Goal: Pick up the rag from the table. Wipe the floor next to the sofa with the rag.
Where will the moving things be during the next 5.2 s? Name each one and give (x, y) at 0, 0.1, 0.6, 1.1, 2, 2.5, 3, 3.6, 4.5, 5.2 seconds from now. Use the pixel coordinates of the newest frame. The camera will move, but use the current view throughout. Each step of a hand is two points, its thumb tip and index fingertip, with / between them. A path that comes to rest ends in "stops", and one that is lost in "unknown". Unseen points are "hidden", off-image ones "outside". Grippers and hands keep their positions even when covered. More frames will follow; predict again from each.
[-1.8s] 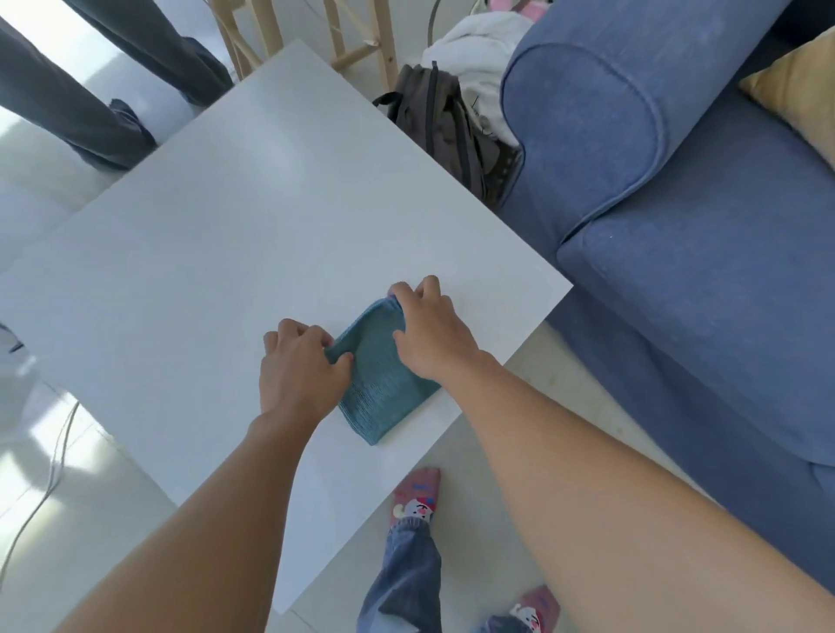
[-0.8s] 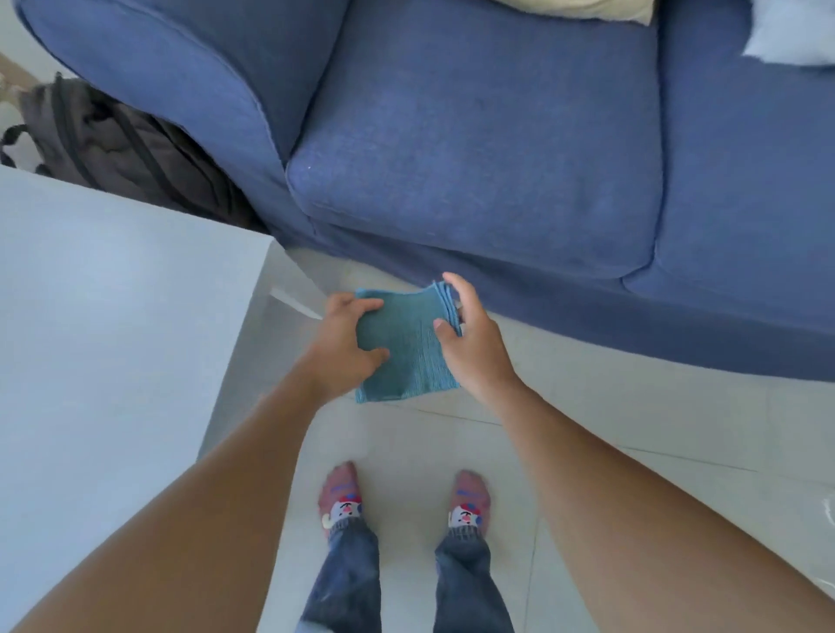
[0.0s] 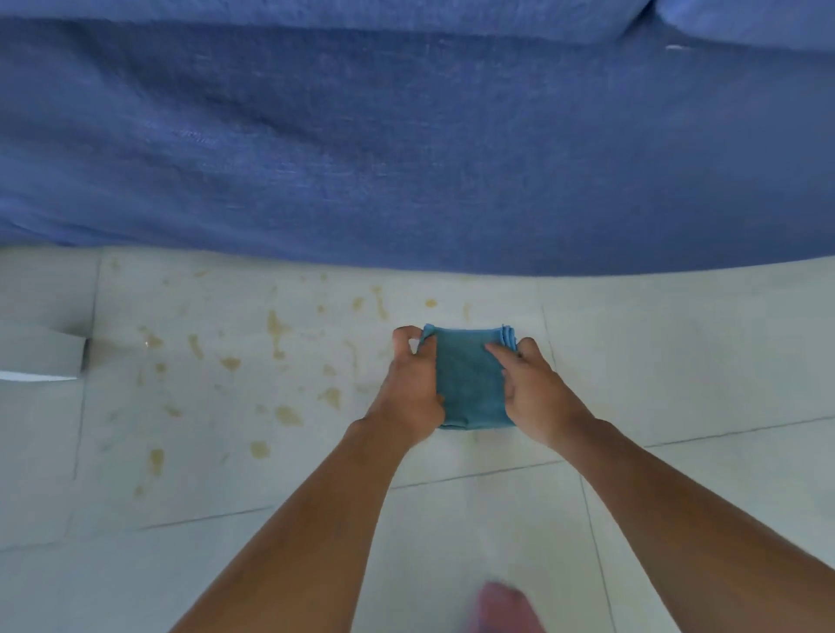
folded teal rag: (470, 377) (470, 362) (470, 357) (476, 368) (477, 393) (492, 369) (497, 318) (472, 300) (443, 308) (405, 325)
left hand: (435, 388)/(442, 339) (435, 386)/(445, 333) (401, 424)/(369, 380) (387, 493)/(326, 442) (361, 506)/(325, 450) (360, 511)/(318, 455) (361, 505)/(320, 452) (360, 505)/(321, 453) (361, 505)/(321, 452) (303, 521)/(249, 476)
right hand: (510, 383)/(485, 345) (510, 369)/(486, 331) (452, 358)/(451, 312) (448, 382)/(459, 330) (445, 425)/(452, 364) (456, 389)/(471, 336) (456, 327)/(479, 282) (428, 306)/(442, 259) (406, 322)/(407, 272) (363, 342)/(369, 286)

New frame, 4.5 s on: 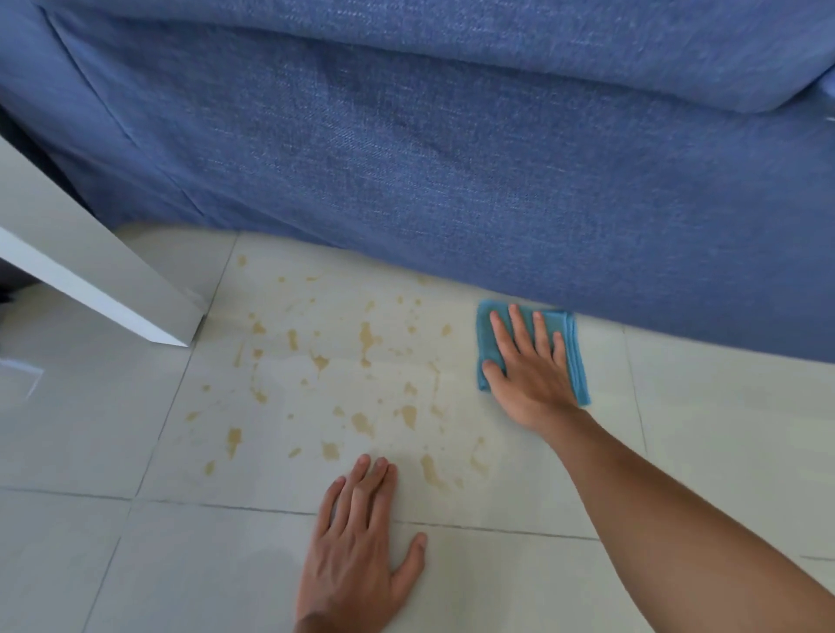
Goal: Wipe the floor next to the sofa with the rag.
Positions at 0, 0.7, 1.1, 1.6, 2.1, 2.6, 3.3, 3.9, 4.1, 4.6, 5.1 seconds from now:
folded teal rag: (530, 351) (491, 360) (487, 363) (471, 329) (432, 324) (422, 308) (327, 263) (274, 276) (337, 286) (453, 344) (520, 499)
left hand: (420, 541)/(387, 472) (360, 542)/(314, 478) (314, 543)/(241, 502) (312, 526)/(237, 501) (309, 521)/(225, 503) (312, 522)/(227, 497) (307, 499)/(243, 497) (305, 497)/(239, 499) (312, 506)/(234, 497) (311, 521)/(225, 500) (309, 525)/(226, 501)
right hand: (491, 357)/(499, 310) (448, 368)/(462, 316) (444, 369)/(468, 321) (427, 341)/(448, 291) (397, 342)/(397, 292) (384, 324)/(389, 282) (288, 280)/(292, 235) (264, 295)/(224, 273) (331, 307)/(291, 283) (438, 365)/(413, 319) (484, 496)/(517, 439)

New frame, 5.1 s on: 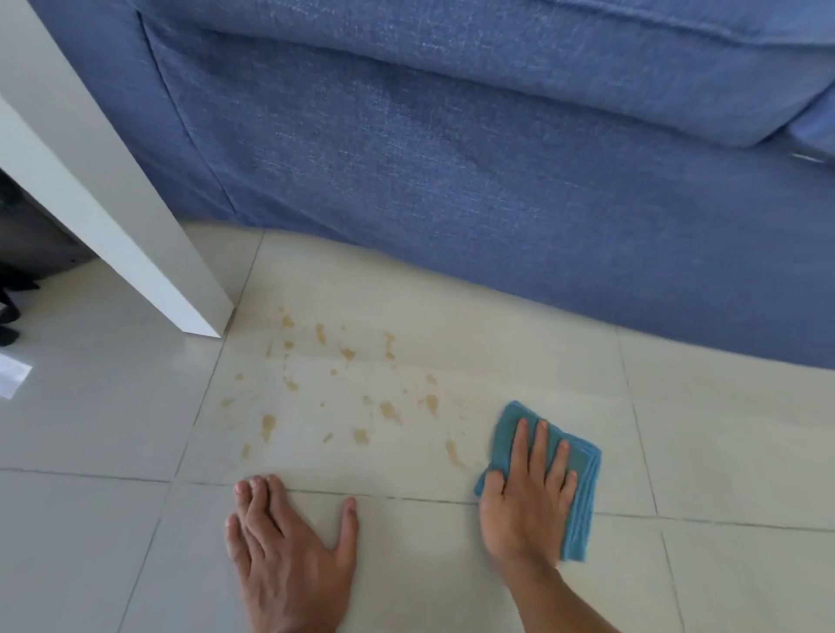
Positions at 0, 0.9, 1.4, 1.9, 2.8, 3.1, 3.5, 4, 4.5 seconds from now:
folded teal rag: (540, 478) (490, 431) (506, 414) (488, 389) (418, 326) (418, 334) (395, 323) (326, 304) (319, 313)
right hand: (509, 475)/(534, 425) (452, 462)/(448, 407) (468, 434)/(473, 383) (445, 391)/(461, 348) (381, 353)/(375, 308) (388, 363)/(376, 320) (368, 350)/(351, 311) (304, 325)/(276, 293) (304, 336)/(268, 312)

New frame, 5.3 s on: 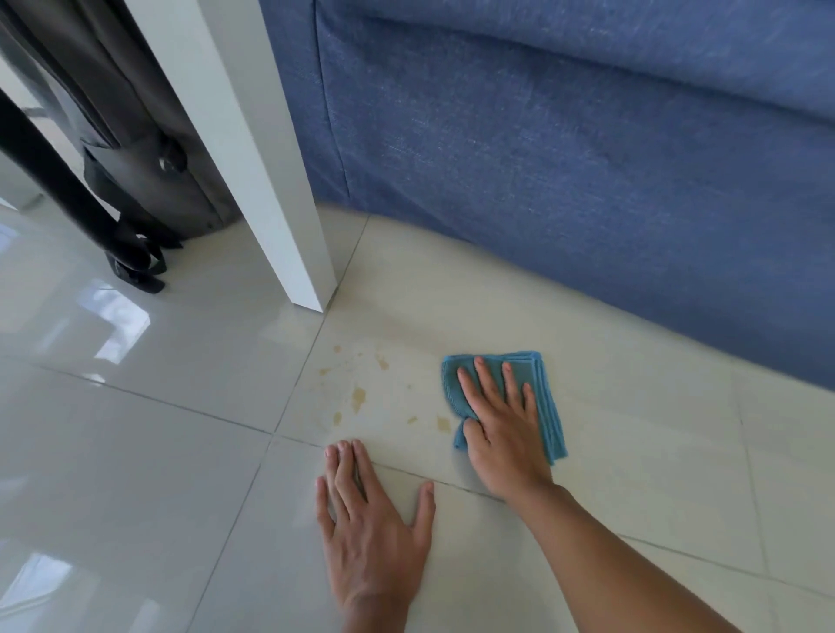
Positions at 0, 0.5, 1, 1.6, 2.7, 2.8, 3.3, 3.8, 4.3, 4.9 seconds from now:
folded teal rag: (502, 405) (453, 345) (441, 339) (380, 327) (456, 340) (476, 351) (482, 397) (484, 403) (449, 380) (440, 398)
left hand: (426, 488)/(351, 448) (388, 485)/(285, 460) (367, 487)/(260, 469) stops
right hand: (477, 418)/(462, 368) (411, 354)/(405, 322) (403, 353)/(392, 315) (363, 347)/(323, 330) (441, 373)/(407, 348) (452, 383)/(428, 350) (460, 391)/(441, 358) (444, 410)/(454, 356) (404, 387)/(411, 331) (407, 422)/(390, 362)

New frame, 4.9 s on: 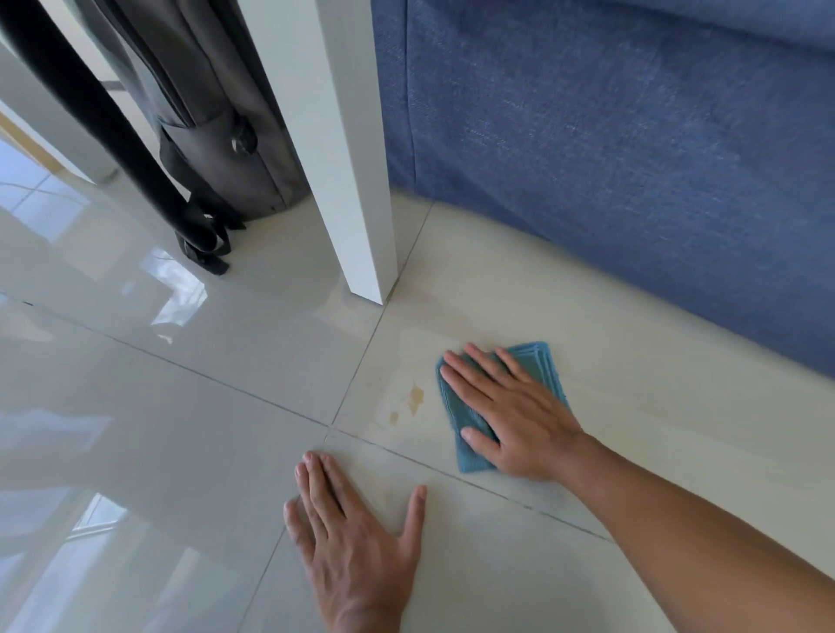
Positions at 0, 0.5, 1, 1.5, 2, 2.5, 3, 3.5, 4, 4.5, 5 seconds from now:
folded teal rag: (502, 405) (466, 347) (461, 365) (464, 369) (448, 360) (428, 356) (423, 360) (399, 377) (375, 383) (370, 373) (579, 403)
left hand: (421, 493)/(322, 459) (422, 489)/(325, 457) (420, 489)/(324, 456) (419, 490)/(323, 459) (418, 488)/(322, 457) (419, 488)/(324, 458) (419, 487)/(324, 457) (419, 489)/(312, 461) (414, 483)/(306, 464) stops
right hand: (465, 427)/(451, 362) (443, 378)/(407, 326) (439, 399)/(401, 344) (428, 404)/(402, 341) (404, 387)/(392, 325) (396, 389)/(382, 326) (394, 400)/(371, 337) (370, 422)/(345, 356) (350, 431)/(324, 363) (332, 415)/(322, 348) (526, 407)/(556, 354)

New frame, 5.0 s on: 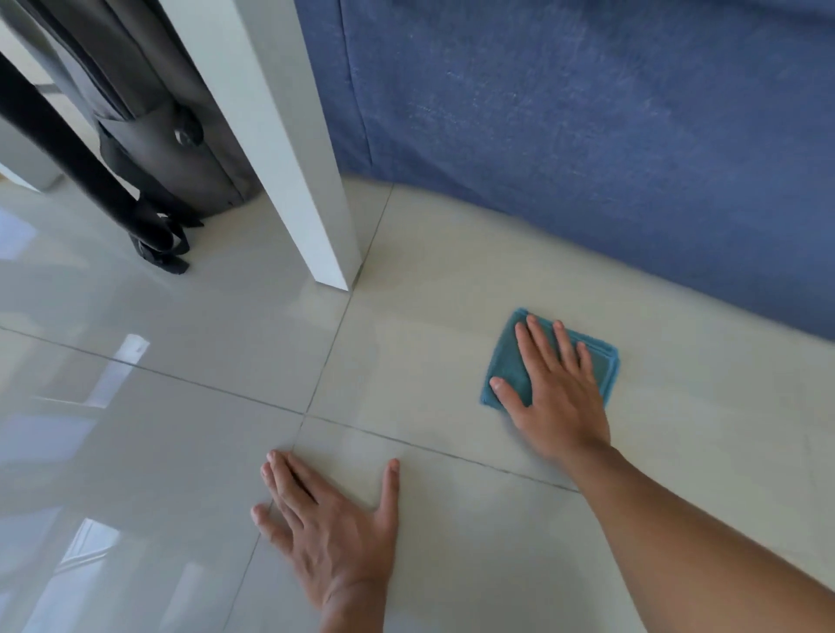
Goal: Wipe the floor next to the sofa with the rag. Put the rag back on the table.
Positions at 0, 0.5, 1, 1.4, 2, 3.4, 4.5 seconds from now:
folded teal rag: (549, 369) (521, 382) (496, 388) (506, 389) (525, 346) (550, 191) hidden
left hand: (392, 467)/(283, 460) (393, 468)/(282, 462) (419, 425)/(374, 400) (486, 349)/(458, 309) (488, 299)/(492, 302) (444, 74)/(468, 93) unknown
right hand: (499, 378)/(525, 325) (465, 389)/(498, 335) (508, 362)/(490, 337) (537, 368)/(546, 334) (573, 325)/(574, 324) (633, 131)/(625, 121) unknown

